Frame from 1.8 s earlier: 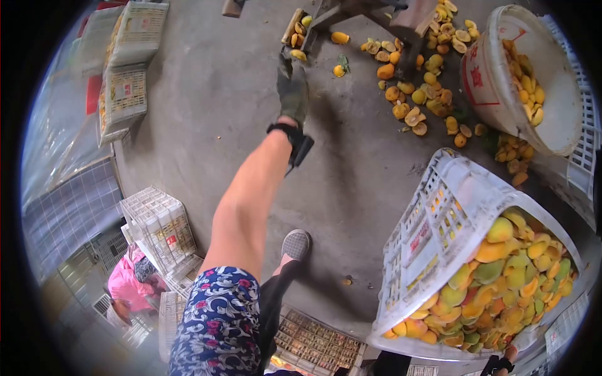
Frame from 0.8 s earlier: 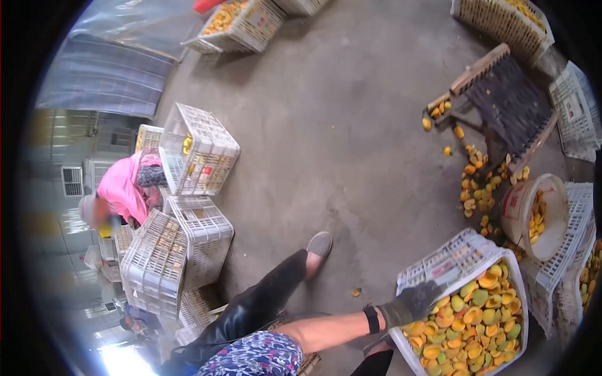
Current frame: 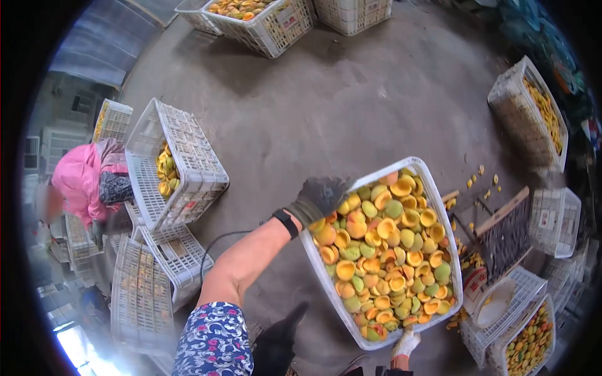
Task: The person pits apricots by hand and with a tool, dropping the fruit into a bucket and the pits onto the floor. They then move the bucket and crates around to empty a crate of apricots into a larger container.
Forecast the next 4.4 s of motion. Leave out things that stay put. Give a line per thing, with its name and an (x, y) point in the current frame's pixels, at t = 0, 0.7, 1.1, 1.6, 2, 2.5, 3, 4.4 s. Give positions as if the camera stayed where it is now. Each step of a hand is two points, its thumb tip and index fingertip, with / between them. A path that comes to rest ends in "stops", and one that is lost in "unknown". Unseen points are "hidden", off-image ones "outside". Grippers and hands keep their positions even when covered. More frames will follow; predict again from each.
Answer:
white crate of pitted apricot halves: (384, 254) (345, 88) (337, 73) (334, 54) (348, 58) stops
left hand: (344, 196)/(347, 182) (279, 29)/(281, 15) (271, 25)/(271, 16) (275, 15)/(268, 11) (223, 145)/(223, 139) (256, 102)/(258, 104) (239, 137)/(237, 135) (355, 88)/(350, 89)
right hand: (409, 324)/(411, 319) (410, 127)/(411, 127) (392, 79)/(396, 83) (392, 65)/(397, 73) (446, 224)/(443, 227) unknown

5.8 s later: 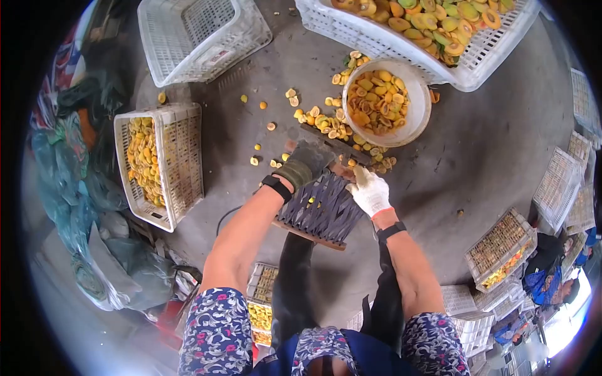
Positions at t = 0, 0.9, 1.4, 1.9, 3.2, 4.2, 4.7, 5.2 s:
wooden folding stool with woven seat: (320, 202) (332, 195) (326, 197) (336, 199) (336, 199) hidden hidden hidden
left hand: (323, 166)/(324, 162) (326, 168)/(330, 161) (322, 171)/(325, 161) (249, 158)/(240, 138) (359, 192)/(370, 178) (358, 190)/(361, 182) (379, 187)/(383, 177) (166, 98)/(174, 91)
right hand: (350, 185)/(355, 170) (353, 182)/(354, 175) (355, 179)/(353, 174) (459, 252)/(468, 245) (462, 136)/(459, 133) (496, 88)/(491, 87) unknown

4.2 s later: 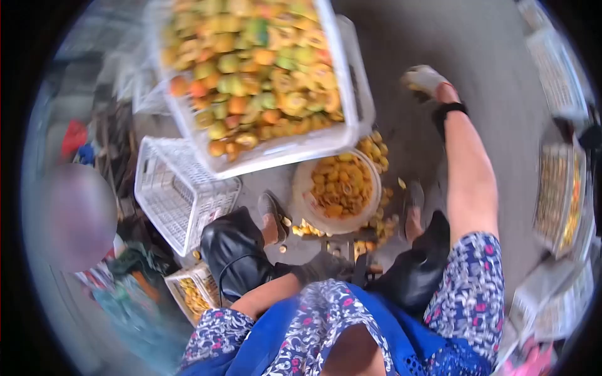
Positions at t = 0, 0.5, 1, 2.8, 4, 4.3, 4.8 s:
empty white plastic crate: (183, 193) (183, 193) (183, 193) (88, 172) (449, 85) (448, 90) (426, 115)
orange apricot half: hidden hidden (116, 249) (50, 235) hidden hidden hidden
left hand: (351, 277)/(354, 267) (348, 275)/(351, 263) (187, 266)/(190, 260) (107, 276)/(98, 254) (438, 193)/(444, 188) (356, 224)/(361, 201) (211, 214)/(219, 186)

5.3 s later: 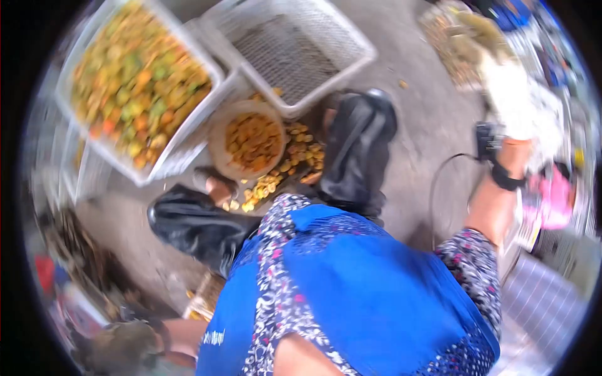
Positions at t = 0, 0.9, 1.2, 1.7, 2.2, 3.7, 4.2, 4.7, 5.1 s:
small pitting tool: hidden hidden hidden hidden (443, 89) (243, 43) (241, 42) (240, 44) (250, 49)
left hand: (81, 293)/(64, 279) (274, 140)/(261, 125) (272, 142)/(260, 132) (250, 151)/(244, 142) (193, 119)/(191, 105) (141, 54)/(132, 54) (129, 32)/(124, 31) (148, 61)/(141, 62) (164, 98)/(161, 87)
right hand: (469, 53)/(457, 34) (351, 237)/(348, 236) (325, 241)/(325, 241) (351, 220)/(345, 226) (453, 74)/(445, 78) (244, 54)/(241, 45) (245, 51)/(242, 42) (243, 54)/(239, 44) (251, 60)/(249, 49)

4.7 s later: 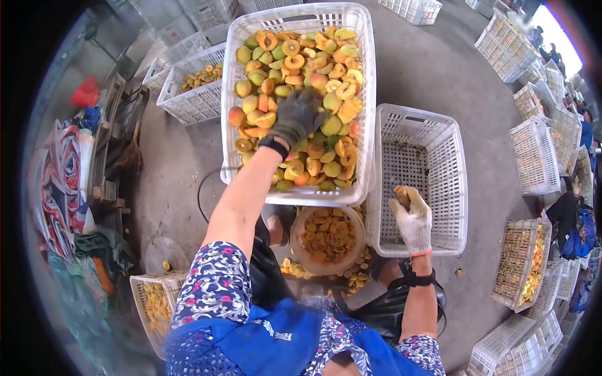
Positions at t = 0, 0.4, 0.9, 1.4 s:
small pitting tool: (402, 195) (403, 204) (464, 222) (375, 237)
left hand: (325, 114)/(318, 103) (309, 156)/(314, 143) (350, 137)/(344, 128) (279, 178)/(302, 161)
right hand: (397, 204)/(401, 194) (397, 213)/(402, 203) (448, 232)/(456, 221) (369, 247)/(370, 238)

